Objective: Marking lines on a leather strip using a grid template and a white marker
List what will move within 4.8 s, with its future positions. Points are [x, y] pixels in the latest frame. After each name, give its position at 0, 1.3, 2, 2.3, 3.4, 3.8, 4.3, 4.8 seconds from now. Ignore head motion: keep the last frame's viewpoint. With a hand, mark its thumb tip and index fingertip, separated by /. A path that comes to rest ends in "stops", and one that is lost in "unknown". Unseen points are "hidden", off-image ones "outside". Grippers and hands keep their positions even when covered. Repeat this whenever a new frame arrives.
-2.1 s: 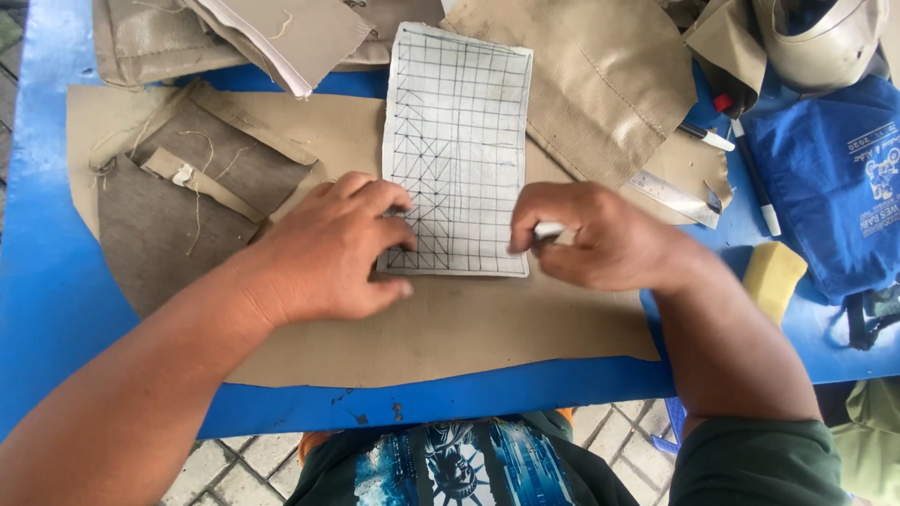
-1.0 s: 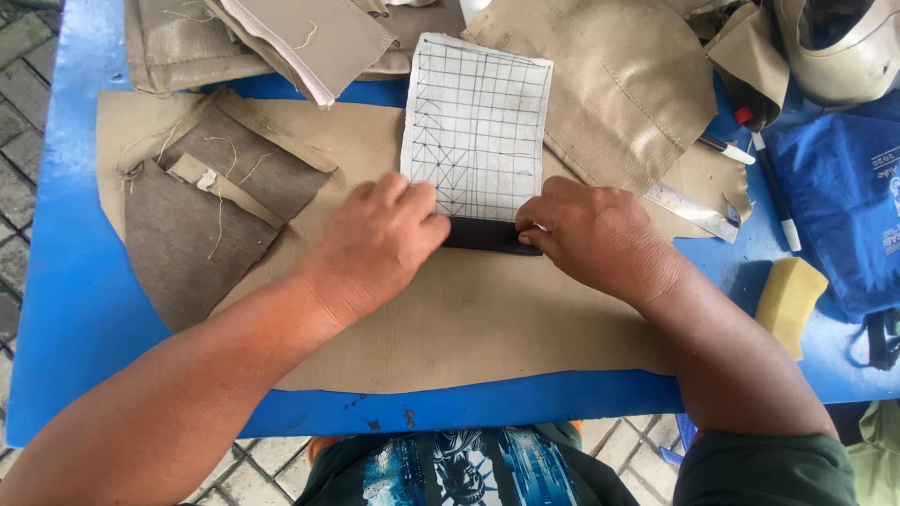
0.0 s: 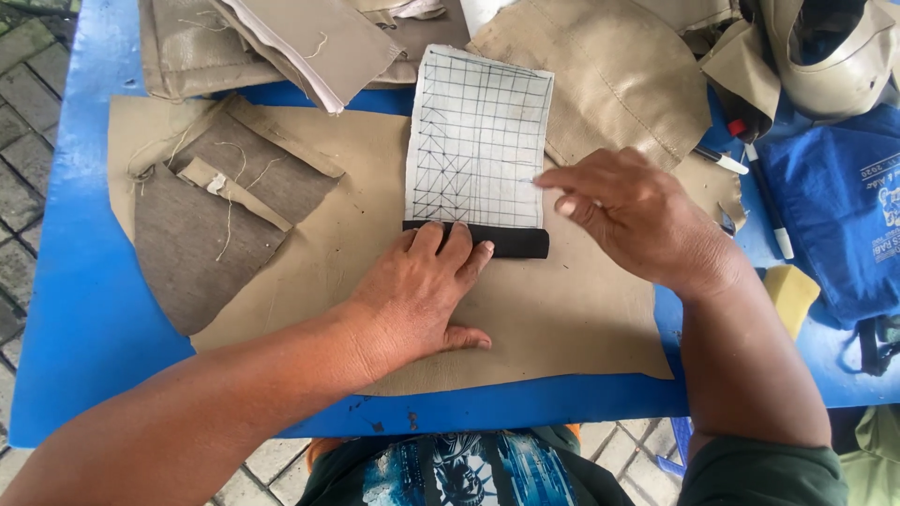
black leather sheet with white grid backing: [478, 155] [482, 173] [478, 174] [486, 171] [487, 172] [488, 169] [487, 156] [489, 152]
small white tube with red tip: [540, 183] [550, 232] [542, 226] [545, 208] [548, 198] [598, 206] [556, 203] [524, 224]
left hand: [484, 348]/[479, 251] [433, 233]/[443, 217] [489, 317]/[489, 230] [498, 343]/[489, 240] [493, 337]/[485, 242] [485, 300]/[478, 228] [443, 204]/[446, 177] [455, 197]/[438, 182]
right hand: [554, 202]/[536, 183] [535, 242]/[526, 232] [539, 230]/[541, 219] [523, 197]/[509, 190] [522, 217]/[520, 208] [573, 219]/[554, 213] [540, 213]/[534, 191] [537, 214]/[519, 206]

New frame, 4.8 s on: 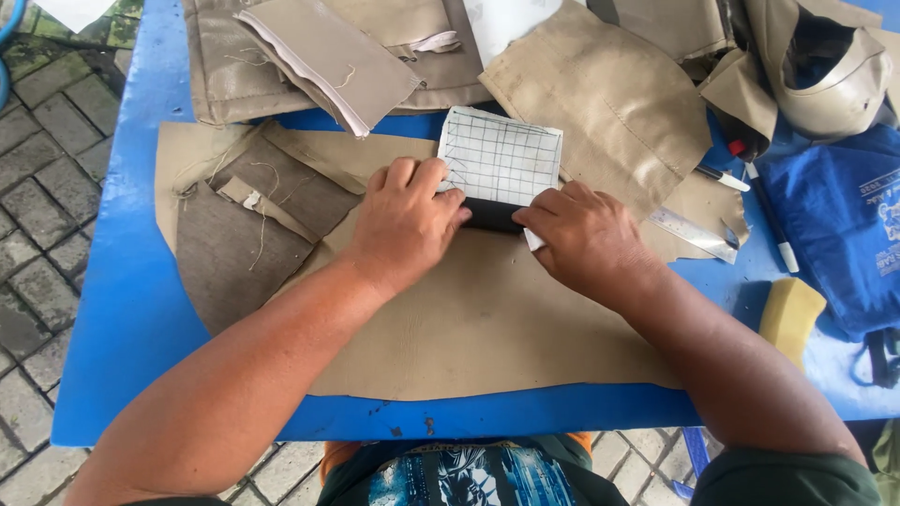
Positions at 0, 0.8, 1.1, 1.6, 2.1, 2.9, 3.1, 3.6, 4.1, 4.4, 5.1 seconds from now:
black leather sheet with white grid backing: [499, 171] [473, 209] [522, 170] [508, 209] [509, 204] [503, 190] [502, 192] [507, 195] [520, 202] [501, 206] [518, 206]
small white tube with red tip: [533, 238] [503, 192] [469, 200] [575, 221] [551, 261] [550, 230] [559, 227] [576, 214] [612, 193] [531, 176] [595, 204]
left hand: [467, 213]/[452, 200] [513, 344]/[502, 262] [511, 344]/[502, 259] [507, 335]/[500, 262] [473, 261]/[477, 246] [537, 311]/[522, 232] [536, 321]/[520, 238] [532, 314]/[519, 230] [533, 335]/[525, 246] [526, 338]/[527, 248] [525, 337]/[526, 247]
right hand: [545, 228]/[527, 221] [479, 200]/[480, 184] [444, 207]/[446, 201] [554, 230]/[553, 225] [529, 275]/[534, 247] [547, 232]/[542, 218] [539, 229]/[534, 220] [554, 225]/[549, 214] [583, 193]/[582, 177] [502, 192]/[505, 167] [569, 226]/[565, 216]

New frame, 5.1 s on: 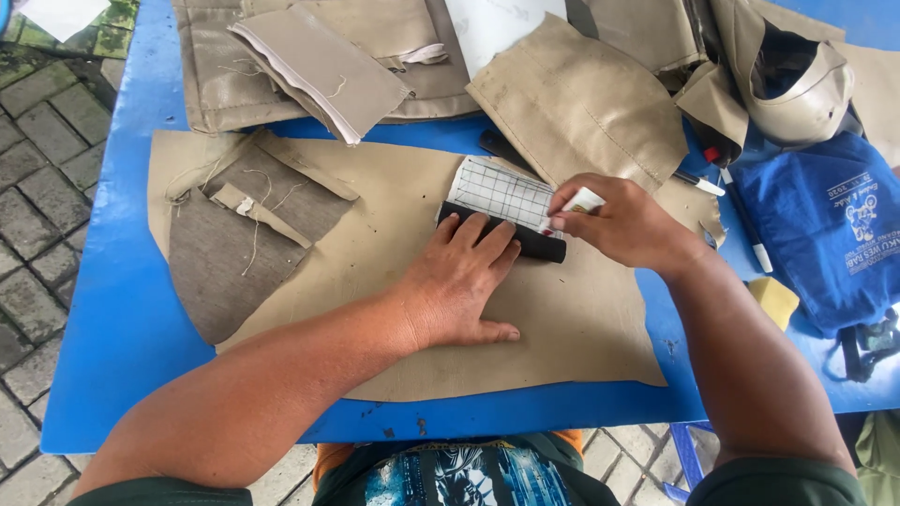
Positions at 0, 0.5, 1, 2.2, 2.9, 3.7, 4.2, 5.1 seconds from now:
black leather sheet with white grid backing: [503, 208] [506, 200] [503, 220] [445, 213] [516, 218] [506, 209] [509, 247] [479, 201]
small white tube with red tip: [577, 205] [548, 242] [561, 222] [475, 184] [602, 192] [560, 198] [585, 198] [515, 300]
left hand: [512, 336]/[512, 248] [502, 298]/[509, 242] [477, 240]/[472, 223] [510, 315]/[496, 230] [489, 233]/[486, 233] [481, 201]/[486, 182] [493, 232]/[480, 211] [492, 262]/[482, 204]
right hand: [553, 227]/[549, 217] [526, 255]/[525, 229] [537, 237]/[537, 220] [449, 202]/[450, 189] [566, 203]/[560, 187] [537, 204]/[526, 183] [541, 206]/[543, 198] [498, 297]/[512, 293]

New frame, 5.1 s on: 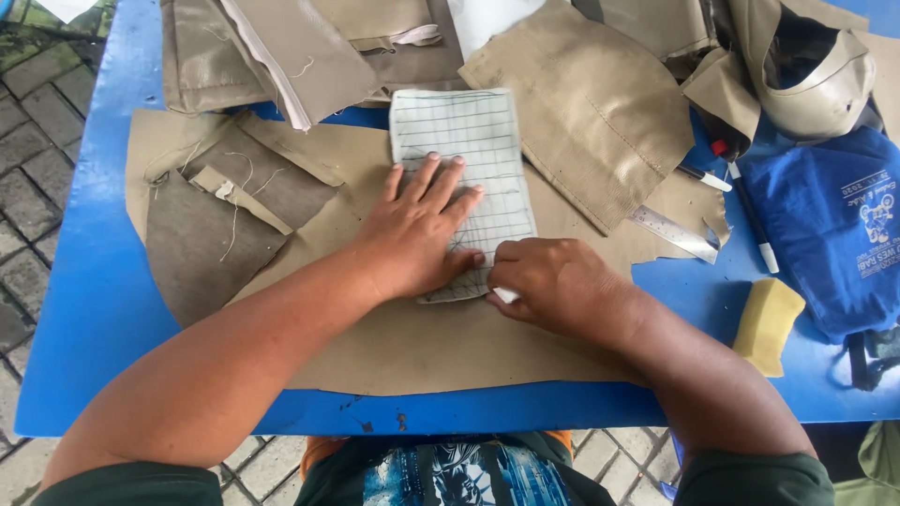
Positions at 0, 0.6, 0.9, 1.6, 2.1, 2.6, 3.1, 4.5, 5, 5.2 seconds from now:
small white tube with red tip: [505, 294] [526, 245] [478, 295] [517, 277] [566, 266] [586, 255] [551, 270] [539, 236] [530, 233] [530, 232]
left hand: [483, 254]/[475, 194] [426, 313]/[466, 243] [420, 315]/[465, 243] [426, 313]/[466, 241] [424, 314]/[472, 235] [423, 315]/[470, 237] [426, 325]/[447, 251] [447, 263]/[454, 261] [473, 345]/[468, 271] [503, 363]/[478, 268]
right hand: [487, 290]/[503, 286] [496, 272]/[490, 244] [461, 309]/[449, 288] [498, 296]/[484, 284] [553, 289]/[539, 282] [577, 276]/[556, 271] [537, 293]/[523, 275] [522, 250]/[524, 236] [508, 259]/[519, 233] [508, 257]/[519, 233]

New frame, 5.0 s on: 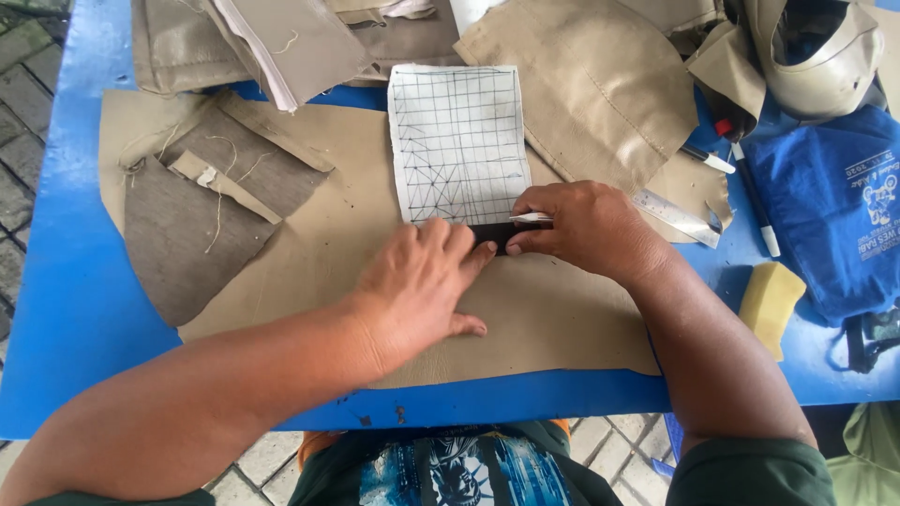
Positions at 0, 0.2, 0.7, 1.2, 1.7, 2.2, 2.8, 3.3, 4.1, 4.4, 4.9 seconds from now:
black leather sheet with white grid backing: [458, 157] [459, 157] [464, 161] [460, 148] [466, 163] [458, 155] [459, 149] [459, 146] [488, 192] [479, 189] [468, 184]
small white tube with red tip: [530, 218] [530, 217] [557, 172] [436, 206] [552, 189] [560, 227] [550, 190] [528, 211] [563, 224] [521, 201] [498, 205]
left hand: [471, 334]/[466, 257] [502, 352]/[476, 255] [509, 369]/[502, 260] [511, 369]/[503, 261] [508, 368]/[504, 260] [477, 288]/[476, 240] [431, 210]/[428, 197] [443, 216]/[438, 216] [491, 359]/[489, 259] [498, 365]/[493, 256] [497, 364]/[494, 257]
right hand: [507, 244]/[519, 218] [507, 243]/[518, 218] [539, 193]/[523, 164] [415, 235]/[413, 216] [530, 211]/[527, 193] [527, 251]/[527, 225] [529, 197]/[526, 183] [527, 205]/[511, 198] [522, 236]/[530, 221] [482, 221]/[484, 198] [473, 223]/[470, 212]

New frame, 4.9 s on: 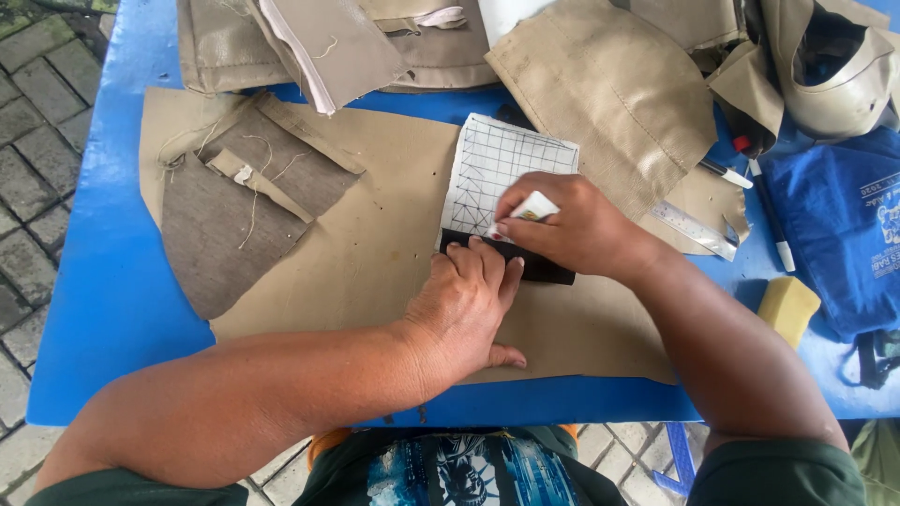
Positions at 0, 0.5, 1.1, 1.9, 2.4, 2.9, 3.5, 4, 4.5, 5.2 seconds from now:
black leather sheet with white grid backing: [492, 190] [512, 198] [507, 196] [512, 197] [496, 179] [513, 198] [515, 184] [513, 181] [511, 181] [501, 186]
small white tube with red tip: [526, 211] [630, 228] [568, 258] [580, 197] [501, 207] [625, 231] [582, 228] [576, 231] [576, 160] [538, 168]
left hand: [515, 367]/[516, 261] [515, 349]/[526, 254] [505, 339]/[505, 247] [529, 363]/[529, 266] [523, 367]/[527, 268] [517, 338]/[512, 265] [478, 212]/[479, 186] [536, 314]/[511, 236] [524, 335]/[516, 232] [526, 335]/[517, 233]
right hand: [501, 227]/[498, 216] [598, 238]/[585, 234] [544, 271]/[545, 256] [539, 208]/[536, 193] [477, 223]/[474, 212] [602, 238]/[589, 235] [560, 235]/[562, 206] [558, 221]/[552, 213] [547, 177]/[536, 150] [504, 175]/[510, 174]

